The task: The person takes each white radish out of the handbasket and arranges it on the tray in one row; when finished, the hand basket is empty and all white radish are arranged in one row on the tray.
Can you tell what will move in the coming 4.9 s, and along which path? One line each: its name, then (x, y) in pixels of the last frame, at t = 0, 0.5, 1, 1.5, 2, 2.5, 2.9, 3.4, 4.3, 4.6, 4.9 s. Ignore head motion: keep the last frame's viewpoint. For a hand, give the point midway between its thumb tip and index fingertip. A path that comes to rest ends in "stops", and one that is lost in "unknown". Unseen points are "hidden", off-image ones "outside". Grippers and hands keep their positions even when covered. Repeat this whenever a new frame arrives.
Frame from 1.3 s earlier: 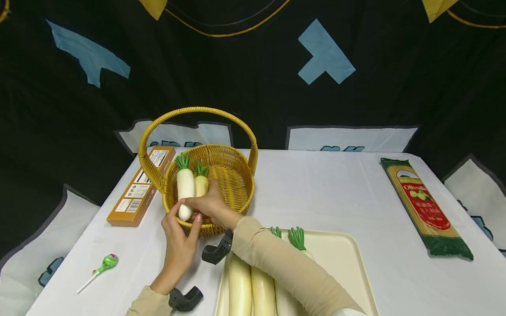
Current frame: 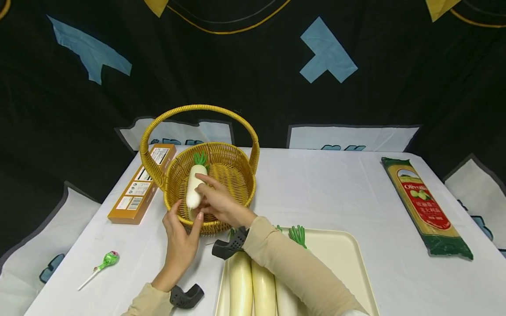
white radish with green leaves: (196, 185) (215, 179) (278, 207) (333, 264) (338, 282) (334, 283) (333, 268) stops
right hand: (190, 181) (211, 177) (277, 209) (327, 263) (331, 289) (328, 283) (337, 285) (328, 247) (243, 191) (218, 180) (205, 176)

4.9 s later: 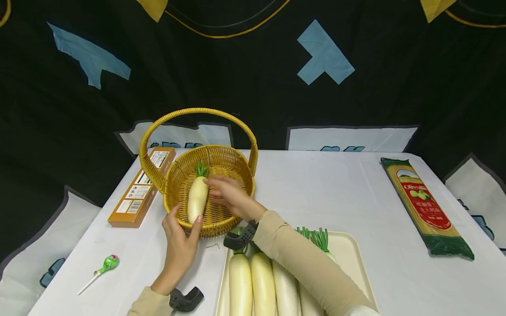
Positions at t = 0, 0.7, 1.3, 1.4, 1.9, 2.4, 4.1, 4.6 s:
pale yellowish radish with green leaves: (198, 197) (196, 197) (197, 198) (197, 199) (199, 199) (212, 191) (359, 284) (355, 288)
right hand: (204, 178) (193, 189) (187, 189) (187, 190) (190, 188) (204, 178) (353, 281) (344, 288)

